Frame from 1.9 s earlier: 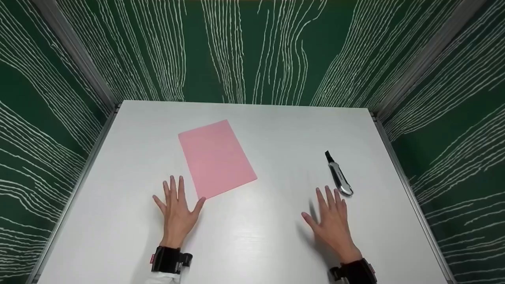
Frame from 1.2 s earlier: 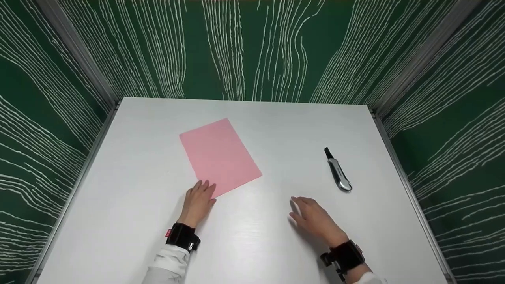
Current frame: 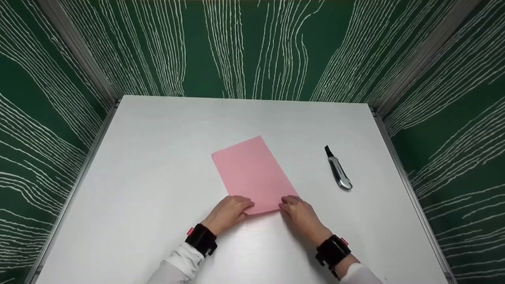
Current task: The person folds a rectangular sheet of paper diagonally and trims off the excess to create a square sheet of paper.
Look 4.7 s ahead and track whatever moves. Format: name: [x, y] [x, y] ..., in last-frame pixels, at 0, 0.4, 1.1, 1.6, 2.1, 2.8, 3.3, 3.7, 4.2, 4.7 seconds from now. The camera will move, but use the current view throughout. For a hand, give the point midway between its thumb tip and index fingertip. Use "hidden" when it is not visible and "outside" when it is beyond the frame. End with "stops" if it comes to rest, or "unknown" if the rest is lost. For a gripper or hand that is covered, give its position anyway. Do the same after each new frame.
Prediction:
left hand: [258, 207] [253, 199] [256, 192] [258, 186] [262, 191] [263, 184] stops
right hand: [293, 205] [299, 203] [300, 190] [288, 199] [284, 200] [277, 196] [276, 195] [276, 195] [273, 197] [273, 198]

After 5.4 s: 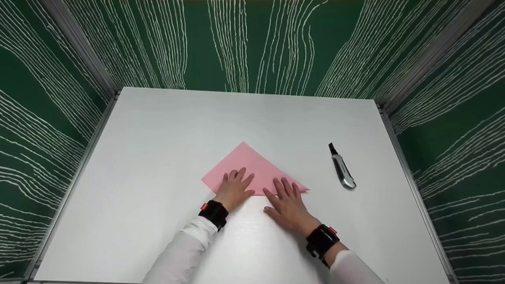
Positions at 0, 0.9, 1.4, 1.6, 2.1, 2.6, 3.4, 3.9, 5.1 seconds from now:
left hand: [263, 181] [262, 181] [262, 181] [262, 180] [261, 180] [261, 179] [257, 181] [256, 187] [277, 201]
right hand: [275, 197] [281, 196] [296, 196] [296, 196] [300, 197] [312, 198] [316, 200] [315, 200] [288, 198]

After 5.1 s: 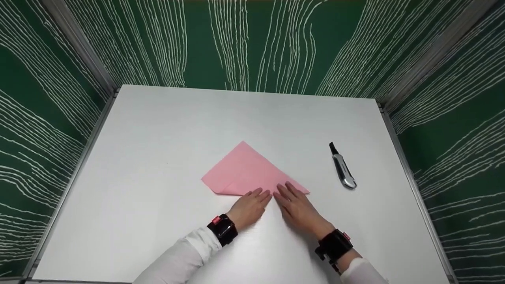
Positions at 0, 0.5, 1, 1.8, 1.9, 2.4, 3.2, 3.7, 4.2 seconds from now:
left hand: [278, 200] [270, 202] [268, 203] [267, 201] [267, 201] [265, 200] [238, 178] [233, 174] [234, 176]
right hand: [289, 198] [288, 198] [288, 199] [300, 198] [306, 198] [318, 197] stops

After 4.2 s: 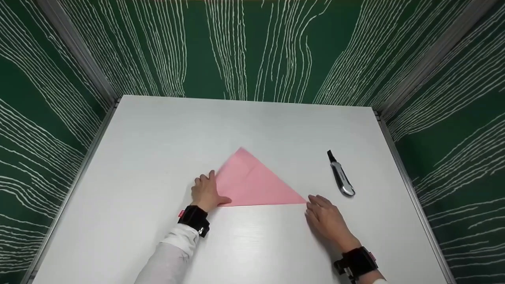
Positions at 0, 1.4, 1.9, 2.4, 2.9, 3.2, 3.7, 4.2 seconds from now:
pink sheet of paper: [252, 182] [270, 189] [269, 177] [270, 175] stops
left hand: [232, 185] [252, 184] [240, 165] [249, 177] [244, 177] [246, 170] stops
right hand: [317, 205] [299, 166] [300, 167] [302, 166] [302, 168] [303, 167] stops

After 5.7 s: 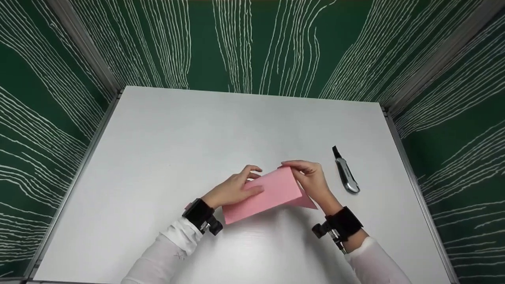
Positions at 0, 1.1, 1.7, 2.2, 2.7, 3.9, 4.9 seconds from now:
right hand: [295, 165] [291, 164] [288, 170] [289, 172] [286, 170] [284, 170] [282, 173]

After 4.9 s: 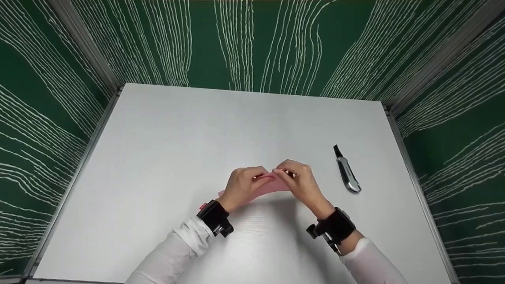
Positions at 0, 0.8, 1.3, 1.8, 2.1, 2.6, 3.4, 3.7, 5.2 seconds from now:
pink sheet of paper: [271, 185] [268, 196] [268, 195] [273, 181] [281, 176] [280, 178] [269, 191] [275, 187] [291, 176]
left hand: [282, 178] [286, 178] [284, 180] [263, 178] [255, 173] [256, 171] [280, 182] [273, 184] [242, 159]
right hand: [283, 172] [288, 176] [285, 179] [303, 169] [318, 160] [318, 160] [290, 169] [301, 163] [324, 155]

